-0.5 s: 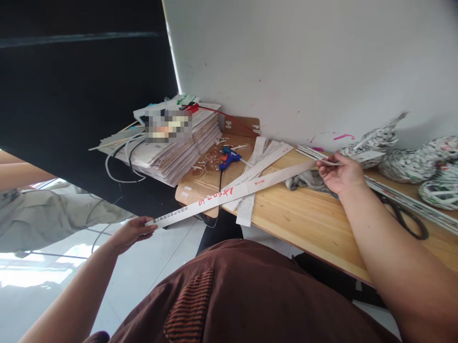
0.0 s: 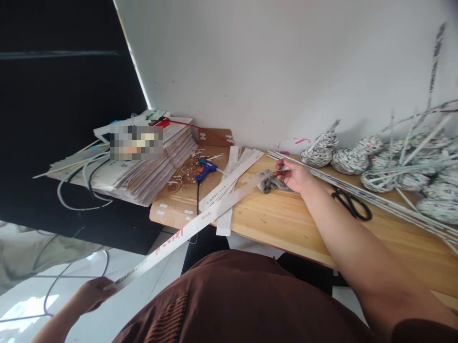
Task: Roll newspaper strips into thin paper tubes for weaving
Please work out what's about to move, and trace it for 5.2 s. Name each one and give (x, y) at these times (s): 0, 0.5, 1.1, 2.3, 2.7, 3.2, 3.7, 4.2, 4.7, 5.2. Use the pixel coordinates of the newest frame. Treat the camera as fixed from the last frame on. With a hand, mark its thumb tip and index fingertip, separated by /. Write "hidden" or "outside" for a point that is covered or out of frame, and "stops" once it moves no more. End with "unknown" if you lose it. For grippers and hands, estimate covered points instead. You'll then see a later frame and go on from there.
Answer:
long newspaper strip with red print: (200, 222) (221, 222) (225, 219) (254, 209) (258, 207) (256, 206) (252, 207) (247, 202) (242, 196) (240, 193)
right hand: (281, 159)/(280, 162) (274, 163)/(272, 172) (272, 165)/(267, 174) (275, 162)/(275, 172) (271, 164)/(270, 173) (270, 165)/(267, 173) (272, 163)/(270, 170) (277, 158)/(271, 167) (305, 148)/(281, 155) (257, 183)/(249, 180)

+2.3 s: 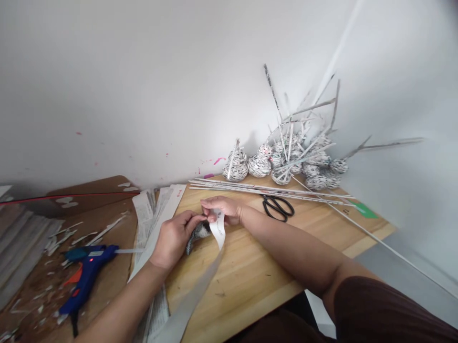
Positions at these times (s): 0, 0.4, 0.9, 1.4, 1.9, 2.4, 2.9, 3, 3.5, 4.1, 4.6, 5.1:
long newspaper strip with red print: (199, 289) (204, 281) (201, 286) (195, 287) (184, 295) (170, 295) (162, 303) (162, 304) (164, 300) (161, 296) (165, 299) (164, 305)
crumpled grey cloth: (198, 234) (198, 234) (198, 234) (198, 234) (198, 234) (198, 234) (207, 223) (200, 222) (206, 220) (205, 213) (209, 211) (207, 215)
left hand: (201, 217)/(201, 221) (200, 219)/(190, 223) (204, 228)/(192, 231) (195, 218)/(198, 207) (202, 230)/(201, 222) (198, 219)/(194, 217) (170, 204)/(168, 208) (170, 204)/(169, 207) (178, 208)/(178, 208) (175, 206)/(176, 206) (184, 211)/(182, 213) (187, 211)/(193, 214)
right hand: (199, 202)/(205, 213) (196, 207)/(200, 216) (194, 211)/(196, 220) (197, 204)/(199, 212) (199, 199)/(198, 209) (222, 179)/(202, 193) (189, 243)/(176, 246) (192, 224)/(181, 226) (195, 205)/(201, 213) (195, 204)/(207, 213) (207, 202)/(199, 195) (201, 204)/(201, 204)

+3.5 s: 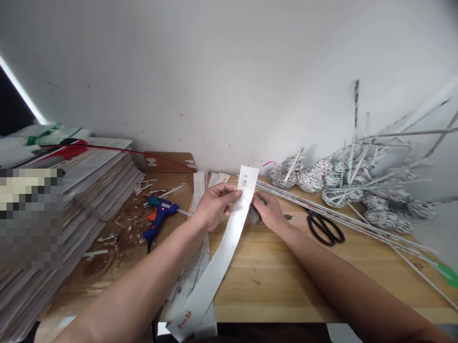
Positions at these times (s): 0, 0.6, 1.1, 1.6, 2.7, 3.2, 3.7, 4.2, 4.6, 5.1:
long newspaper strip with red print: (221, 259) (217, 256) (220, 259) (218, 264) (215, 261) (212, 262) stops
left hand: (244, 192)/(240, 192) (241, 189)/(236, 190) (247, 196)/(240, 198) (249, 197)/(248, 202) (245, 195)/(245, 198) (247, 197)/(246, 202) (248, 198)/(245, 204) (248, 198)/(246, 206) stops
right hand: (248, 196)/(249, 204) (247, 195)/(253, 206) (255, 197)/(249, 188) (251, 196)/(250, 197) (245, 201)/(241, 202) (248, 197)/(245, 208) (247, 198)/(244, 206) (247, 200)/(244, 208) (247, 199)/(243, 206) (247, 197)/(247, 206)

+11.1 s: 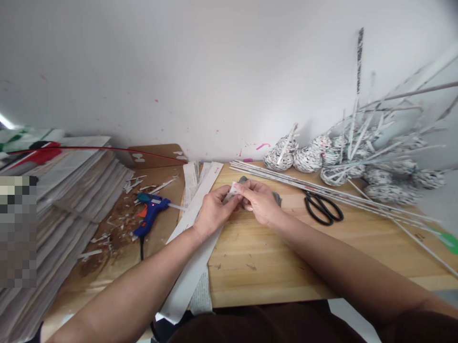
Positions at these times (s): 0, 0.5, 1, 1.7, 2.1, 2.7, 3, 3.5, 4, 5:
right hand: (235, 184)/(245, 193) (235, 186)/(237, 192) (234, 189)/(237, 193) (235, 186)/(240, 194) (239, 184)/(241, 193) (237, 184)/(242, 190) (235, 185)/(244, 192) (234, 188)/(235, 194) (234, 188)/(239, 192) (238, 181)/(234, 191)

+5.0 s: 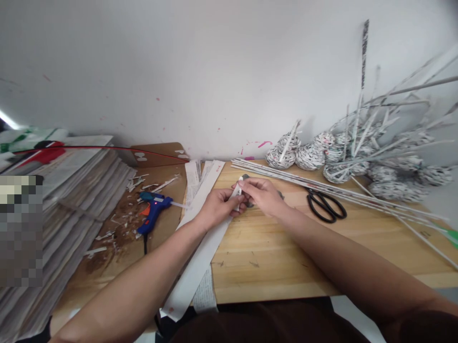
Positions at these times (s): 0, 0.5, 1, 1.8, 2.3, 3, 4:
crumpled grey cloth: (250, 200) (264, 189) (250, 193) (249, 202) stops
right hand: (240, 178)/(236, 188) (242, 180)/(248, 190) (242, 177)/(240, 183) (238, 184)/(243, 195) (240, 184)/(240, 195) (239, 181)/(244, 192) (239, 183)/(241, 189)

